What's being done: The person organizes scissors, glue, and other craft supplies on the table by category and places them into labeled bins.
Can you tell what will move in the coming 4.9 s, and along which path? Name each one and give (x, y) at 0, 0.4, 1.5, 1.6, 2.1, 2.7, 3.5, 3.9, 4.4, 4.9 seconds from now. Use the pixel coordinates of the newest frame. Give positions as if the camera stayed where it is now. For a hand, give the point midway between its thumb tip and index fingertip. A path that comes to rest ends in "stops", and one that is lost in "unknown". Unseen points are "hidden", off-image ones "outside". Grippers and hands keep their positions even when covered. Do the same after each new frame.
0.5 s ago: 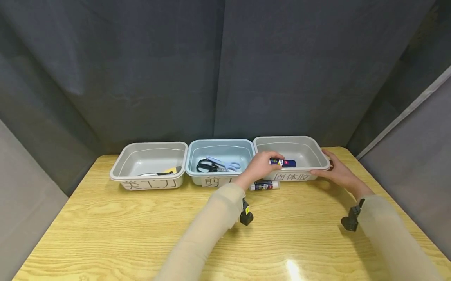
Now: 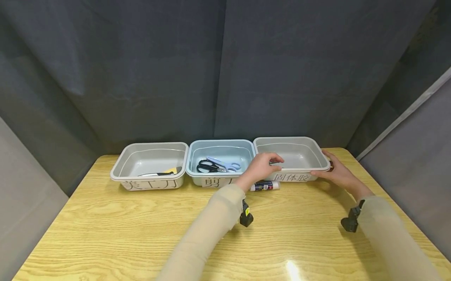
dark glue stick with white cap: (264, 186) (264, 186) (264, 186) (264, 186) (264, 186) (267, 199) (270, 198) (278, 191) (285, 167) (284, 163)
left hand: (288, 164) (289, 164) (291, 188) (289, 190) (283, 190) (279, 198) (283, 197) (289, 191) (296, 168) (295, 162)

